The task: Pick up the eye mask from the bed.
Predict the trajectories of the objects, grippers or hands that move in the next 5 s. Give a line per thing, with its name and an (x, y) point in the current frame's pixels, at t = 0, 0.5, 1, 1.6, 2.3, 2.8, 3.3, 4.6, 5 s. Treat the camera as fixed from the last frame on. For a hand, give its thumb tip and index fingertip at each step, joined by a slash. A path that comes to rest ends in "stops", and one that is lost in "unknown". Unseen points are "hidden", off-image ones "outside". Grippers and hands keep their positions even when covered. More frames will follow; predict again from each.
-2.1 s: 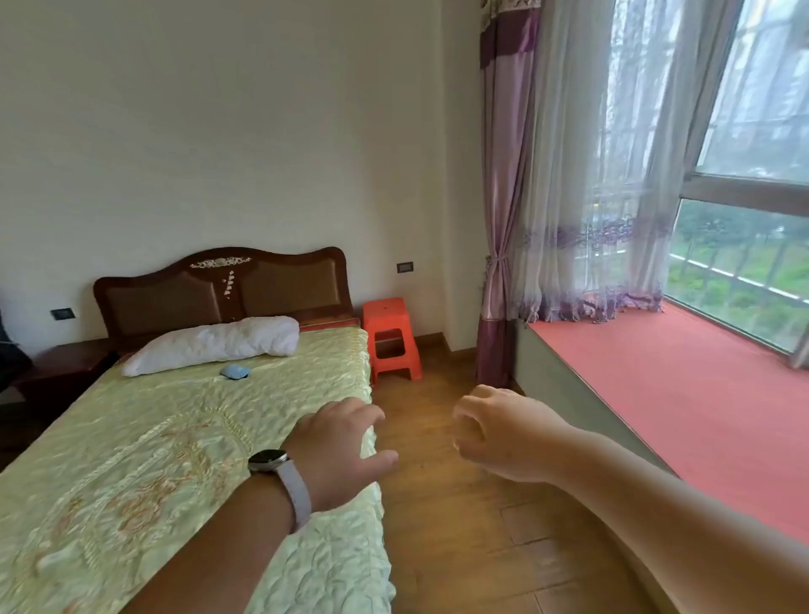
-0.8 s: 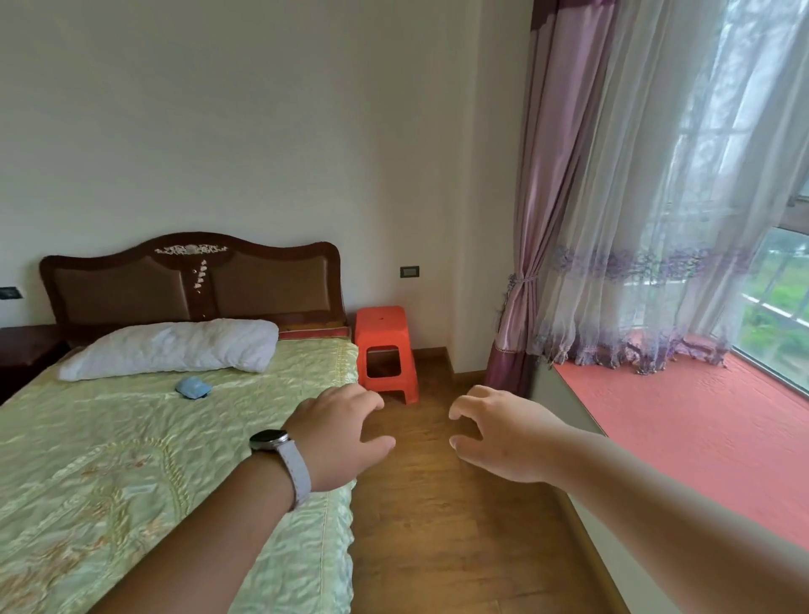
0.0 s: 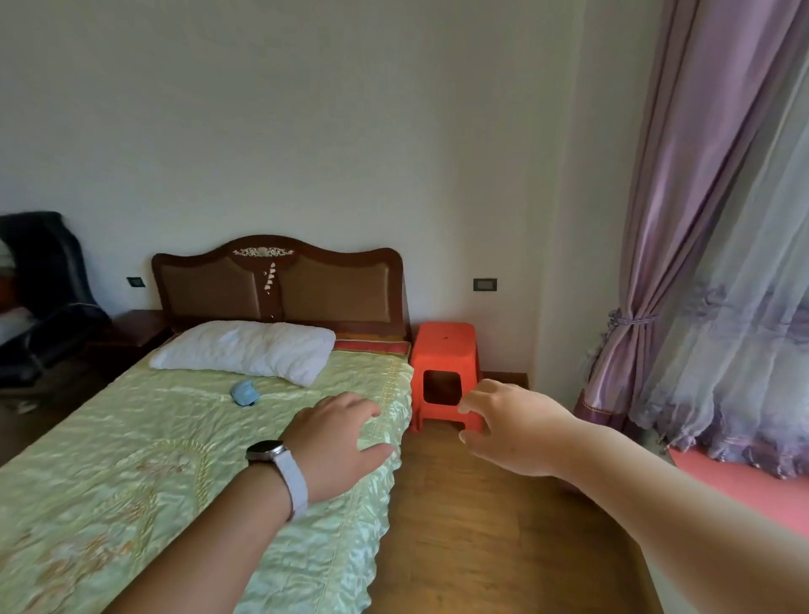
left hand: (393, 441)/(384, 406) (346, 363)/(336, 348) (317, 317)/(310, 311) (318, 284)/(306, 282) (302, 291)/(288, 289) (261, 314)/(249, 319) (248, 321)/(236, 326) (260, 398)/(239, 394) (250, 400)/(239, 393)
right hand: (458, 427)/(451, 403) (393, 359)/(388, 345) (348, 308)/(346, 300) (339, 275)/(333, 272) (317, 277)/(307, 276) (277, 287)/(268, 289) (260, 302)/(254, 305) (251, 390)/(237, 390) (246, 389)/(235, 391)

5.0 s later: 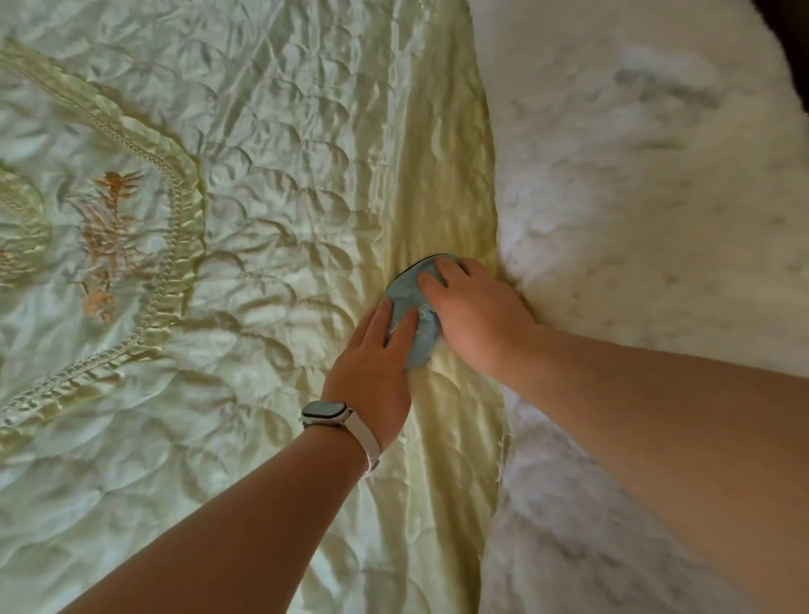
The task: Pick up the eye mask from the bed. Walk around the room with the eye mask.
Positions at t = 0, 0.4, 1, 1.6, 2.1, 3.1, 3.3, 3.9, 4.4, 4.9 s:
light blue eye mask with black lining: (418, 306) (401, 339) (477, 597) hidden hidden hidden hidden hidden hidden hidden
left hand: (395, 358)/(409, 301) (346, 369)/(390, 340) (252, 600)/(351, 537) unknown
right hand: (443, 306)/(425, 273) (440, 321)/(454, 327) (730, 377)/(695, 355) unknown

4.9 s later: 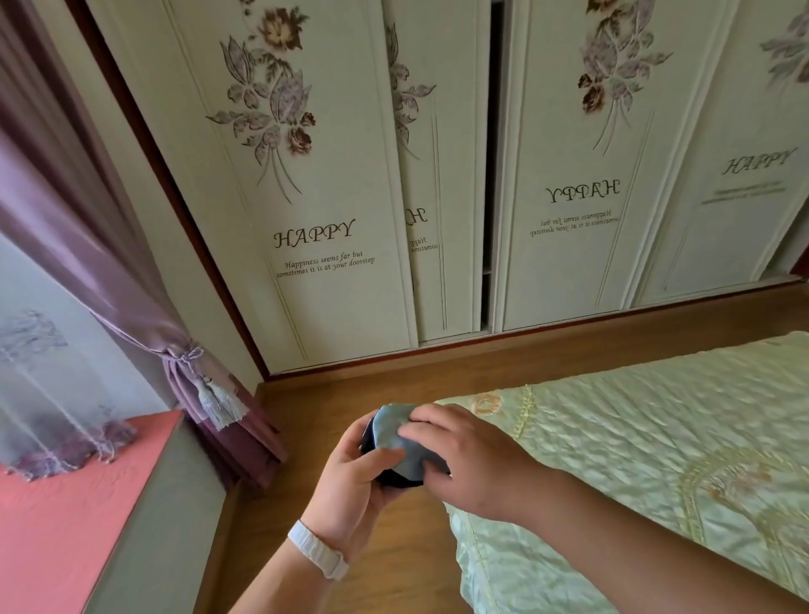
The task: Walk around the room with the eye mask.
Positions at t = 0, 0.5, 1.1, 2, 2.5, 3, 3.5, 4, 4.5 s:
light blue eye mask with black lining: (401, 444) (330, 342) (300, 271) (392, 206) (423, 180) (471, 178) (539, 172) (594, 175) (644, 158)
left hand: (407, 457)/(402, 417) (329, 346)/(333, 327) (297, 270)/(306, 263) (393, 205)/(400, 202) (421, 180)/(429, 175) (471, 177)/(481, 173) (539, 173)/(551, 169) (594, 172)/(606, 172) (645, 157)/(657, 156)
right hand: (427, 462)/(401, 427) (346, 351)/(333, 333) (312, 279)/(304, 265) (398, 211)/(394, 201) (426, 184)/(425, 175) (470, 183)/(473, 173) (539, 180)/(542, 168) (592, 181)/(597, 172) (643, 163)/(649, 154)

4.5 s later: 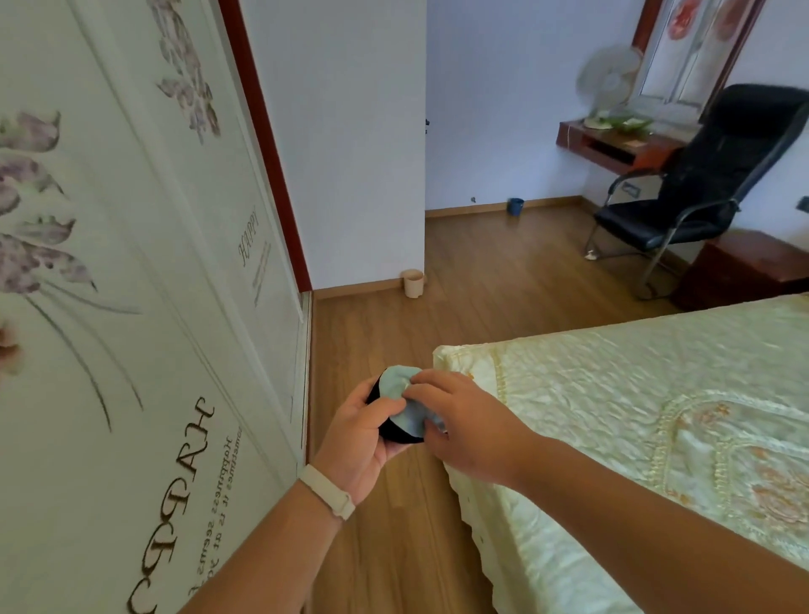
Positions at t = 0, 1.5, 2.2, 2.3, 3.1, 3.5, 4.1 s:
light blue eye mask with black lining: (401, 404) (375, 198) (381, 169) (388, 163) (428, 148) (450, 134) (523, 141)
left hand: (403, 401)/(407, 377) (377, 197)/(376, 190) (383, 167)/(384, 164) (390, 160)/(391, 158) (429, 148)/(436, 142) (449, 134)/(457, 130) (523, 142)/(532, 139)
right hand: (424, 420)/(402, 390) (384, 205)/(375, 192) (387, 174)/(380, 165) (394, 168)/(389, 160) (433, 153)/(431, 145) (449, 139)/(451, 129) (520, 147)/(525, 137)

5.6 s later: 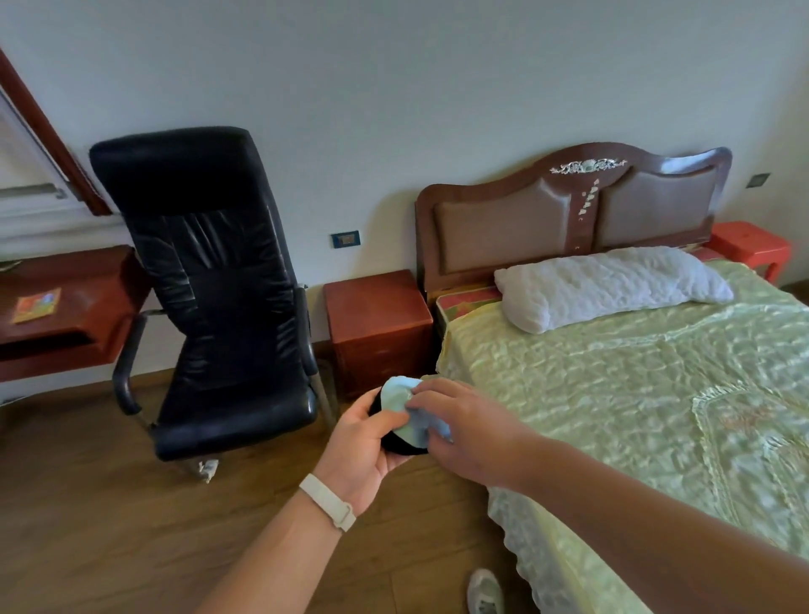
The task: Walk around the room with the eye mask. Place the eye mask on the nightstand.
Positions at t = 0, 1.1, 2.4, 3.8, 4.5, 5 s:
light blue eye mask with black lining: (406, 414) (386, 241) (337, 201) (386, 271) (380, 277) (381, 279)
left hand: (404, 412)/(407, 387) (385, 241)/(386, 232) (333, 202)/(336, 199) (384, 273)/(388, 271) (374, 279)/(374, 272) (376, 285)/(378, 280)
right hand: (427, 430)/(404, 402) (401, 249)/(385, 233) (349, 203)/(340, 197) (389, 275)/(388, 270) (384, 282)/(381, 279) (384, 280)/(381, 278)

